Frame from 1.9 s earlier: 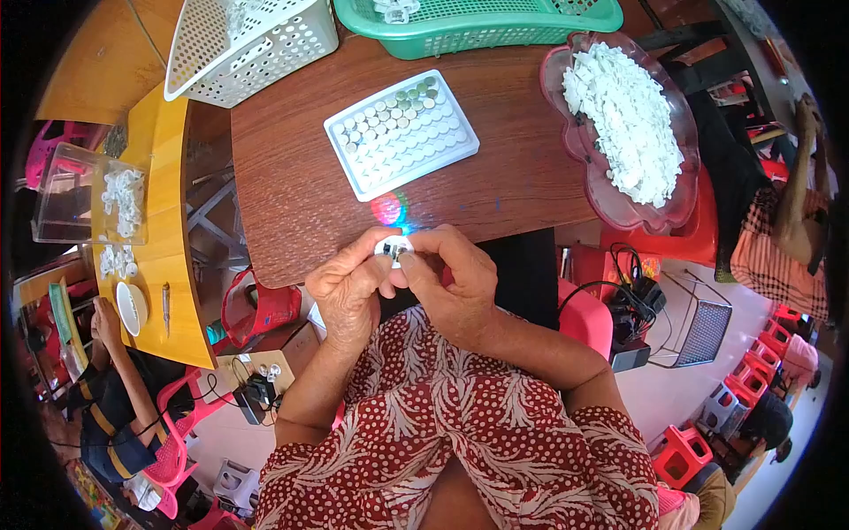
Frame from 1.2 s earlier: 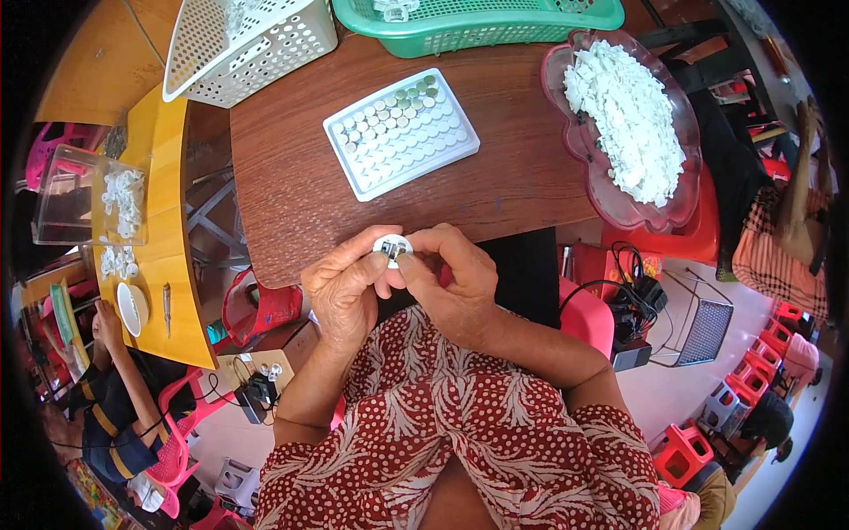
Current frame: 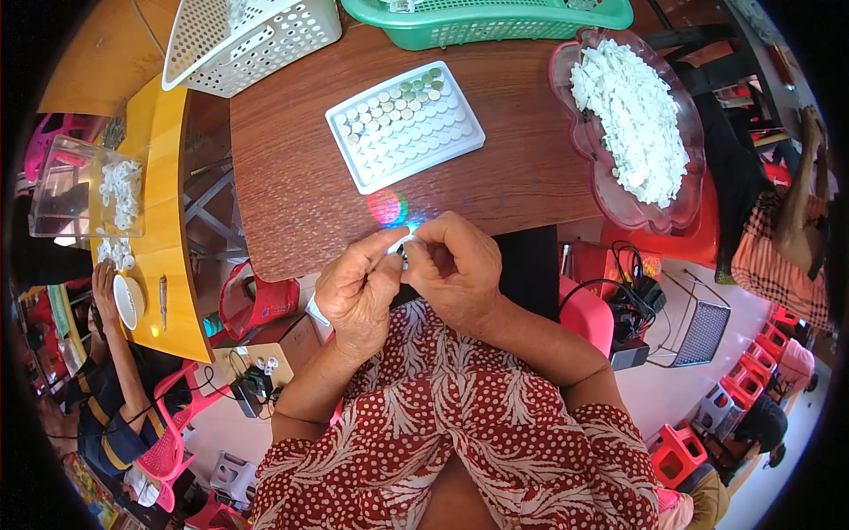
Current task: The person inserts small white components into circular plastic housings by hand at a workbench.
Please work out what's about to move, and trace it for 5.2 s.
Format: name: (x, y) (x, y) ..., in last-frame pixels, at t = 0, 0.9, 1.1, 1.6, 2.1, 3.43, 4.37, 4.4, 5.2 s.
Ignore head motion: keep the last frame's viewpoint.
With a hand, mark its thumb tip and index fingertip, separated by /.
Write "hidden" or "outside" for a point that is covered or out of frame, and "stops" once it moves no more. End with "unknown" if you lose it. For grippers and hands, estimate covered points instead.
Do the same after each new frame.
left hand: (391, 254)/(393, 231) (406, 247)/(408, 219) (410, 259)/(404, 225) (411, 267)/(412, 229) (408, 265)/(398, 224) (383, 255)/(386, 235) (405, 258)/(392, 221) (403, 257)/(390, 221) (399, 236)/(393, 212)
right hand: (410, 248)/(422, 242) (432, 243)/(434, 224) (427, 247)/(431, 221) (422, 256)/(431, 231) (415, 250)/(421, 223) (414, 257)/(408, 238) (418, 254)/(416, 235) (414, 258)/(414, 236) (599, 218)/(599, 191)

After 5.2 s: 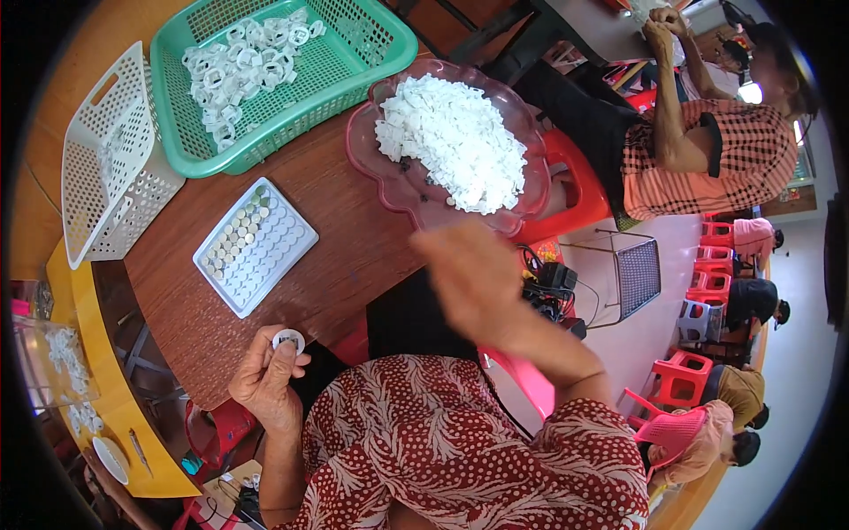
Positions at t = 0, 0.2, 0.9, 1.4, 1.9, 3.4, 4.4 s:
round white plastic light housing: (288, 343) (293, 346) (294, 338) (303, 338) (303, 338) (305, 335) (275, 312)
small white plastic cover: hidden hidden hidden hidden hidden (435, 152) (297, 310)
left hand: (286, 341)/(275, 321) (289, 343)/(281, 324) (295, 342)/(288, 321) (304, 340)/(297, 320) (305, 341)/(298, 322) (304, 338)/(300, 319) (297, 328)/(269, 289)
right hand: (438, 257)/(423, 237) (485, 194)/(477, 185) (408, 154)/(399, 148) (416, 168)/(406, 164) (421, 163)/(410, 153) (439, 157)/(443, 148) (302, 308)/(297, 302)

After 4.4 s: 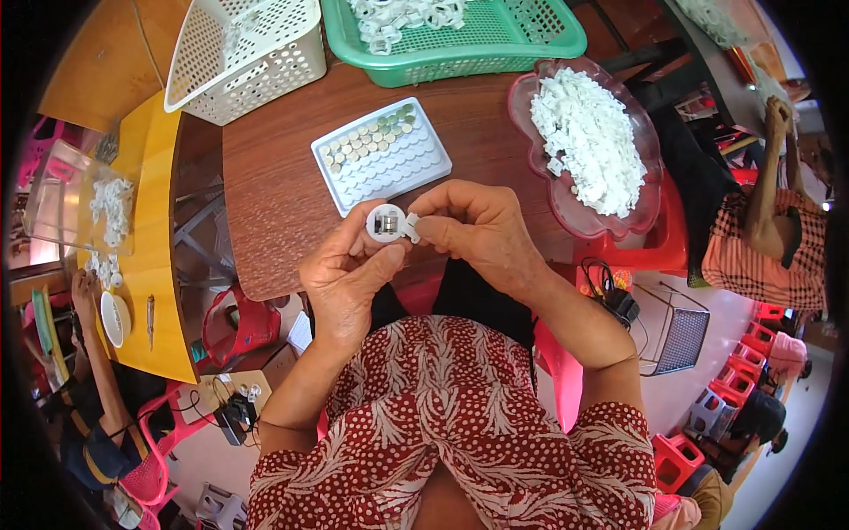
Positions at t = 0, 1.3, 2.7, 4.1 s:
round white plastic light housing: (386, 223) (390, 242) stops
small white plastic cover: (411, 228) (406, 246) (399, 239) (396, 242)
left hand: (404, 246)/(387, 199) (401, 257)/(389, 223) (396, 254)/(388, 218) (401, 257)/(395, 221)
right hand: (419, 227)/(413, 221) (421, 246)/(421, 237) (416, 232)/(413, 222) (399, 264)/(416, 234)

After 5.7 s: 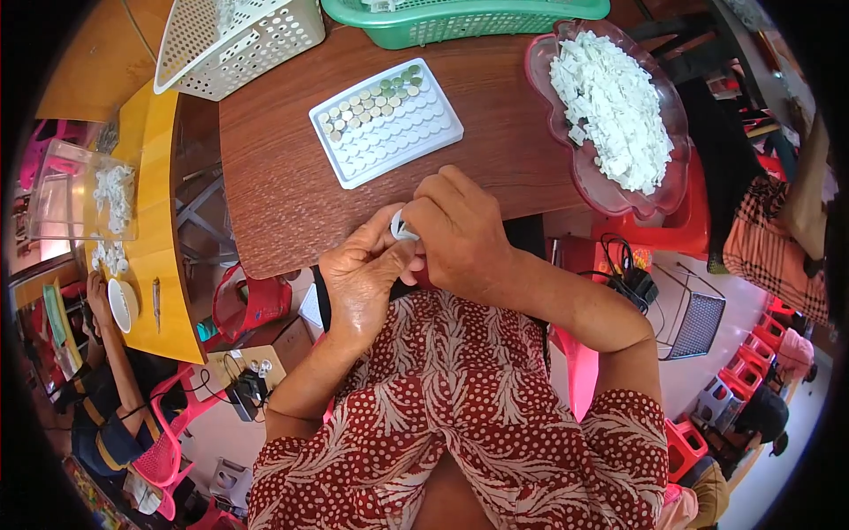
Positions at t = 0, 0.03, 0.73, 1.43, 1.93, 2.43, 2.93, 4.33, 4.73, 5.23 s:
left hand: (409, 242)/(407, 205) (409, 242)/(407, 204) (406, 238)/(405, 202) (398, 241)/(392, 202) (397, 232)/(392, 196) (399, 229)/(401, 202) (378, 226)/(394, 203) (396, 240)/(400, 212) (393, 233)/(397, 209) (387, 237)/(384, 210)
right hand: (414, 243)/(424, 224) (415, 246)/(424, 226) (417, 214)/(423, 213) (410, 234)/(415, 222) (403, 244)/(404, 219) (414, 215)/(413, 207) (411, 217)/(410, 209) (419, 247)/(419, 229) (418, 232)/(419, 217) (410, 236)/(417, 225)

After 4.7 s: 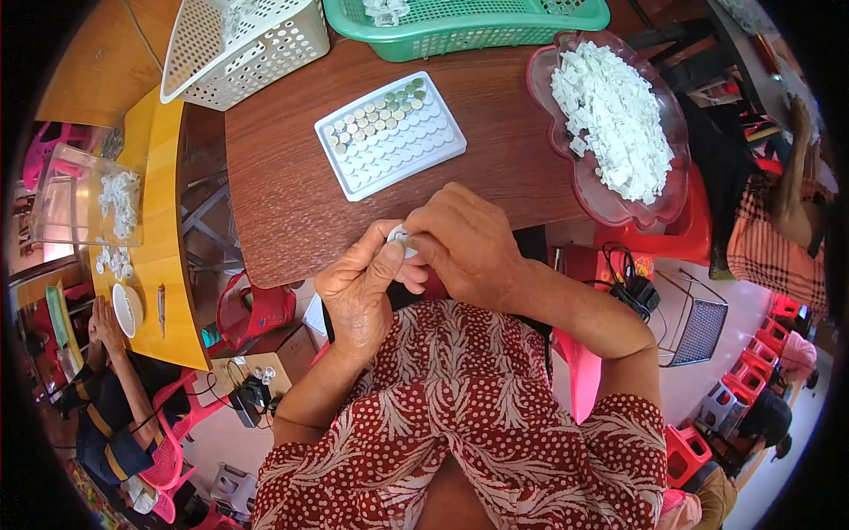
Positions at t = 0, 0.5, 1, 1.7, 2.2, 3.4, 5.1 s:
round white plastic light housing: (401, 241) (399, 245) (402, 250) (400, 239) (211, 20) hidden hidden
left hand: (397, 244)/(402, 220) (392, 248)/(389, 220) (396, 246)/(397, 225) (391, 232)/(399, 218) (198, 26)/(194, 22) (335, 203)/(326, 176) (338, 216)/(374, 192)
right hand: (422, 243)/(424, 228) (414, 246)/(421, 236) (415, 245)/(422, 242) (411, 234)/(413, 230) (458, 220)/(450, 210) (411, 23)/(415, 22) (389, 205)/(393, 215)

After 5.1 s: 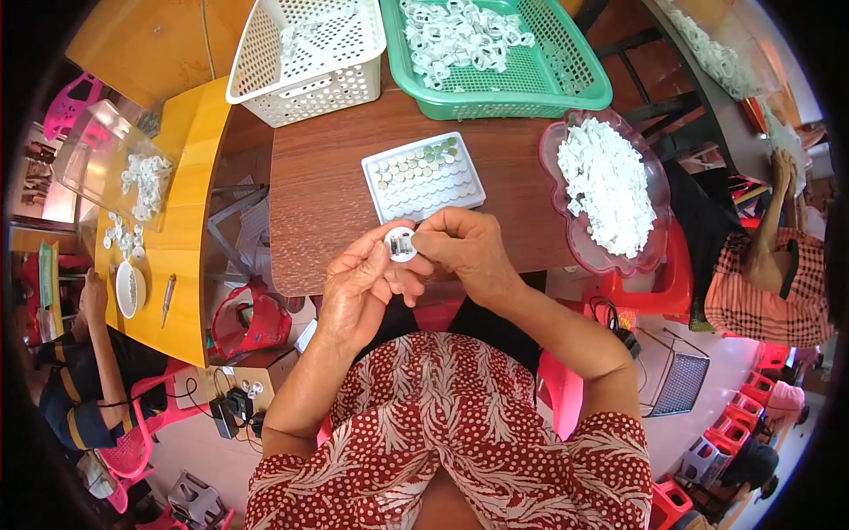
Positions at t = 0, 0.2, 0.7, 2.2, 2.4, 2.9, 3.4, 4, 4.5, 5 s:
round white plastic light housing: (401, 244) (401, 249) (387, 249) (398, 244) (405, 244) (409, 256) (411, 262) (409, 268) (401, 260) (390, 251)
silver button cell battery: hidden hidden hidden hidden (429, 225) (411, 254) (413, 263) (411, 269) (403, 260) (391, 252)
left hand: (379, 239)/(408, 225) (381, 245)/(409, 232) (366, 245)/(391, 232) (378, 239)/(405, 228) (384, 240)/(410, 229) (395, 253)/(416, 239) (403, 265)/(417, 247) (397, 272)/(409, 250) (393, 264)/(406, 243) (375, 251)/(393, 236)
right hand: (421, 238)/(422, 246) (420, 245)/(419, 254) (456, 173)/(457, 169) (460, 189)/(464, 184) (442, 231)/(445, 219) (426, 252)/(422, 244) (426, 264)/(425, 254) (420, 266)/(429, 258) (422, 244)/(428, 239) (451, 164)/(442, 151)

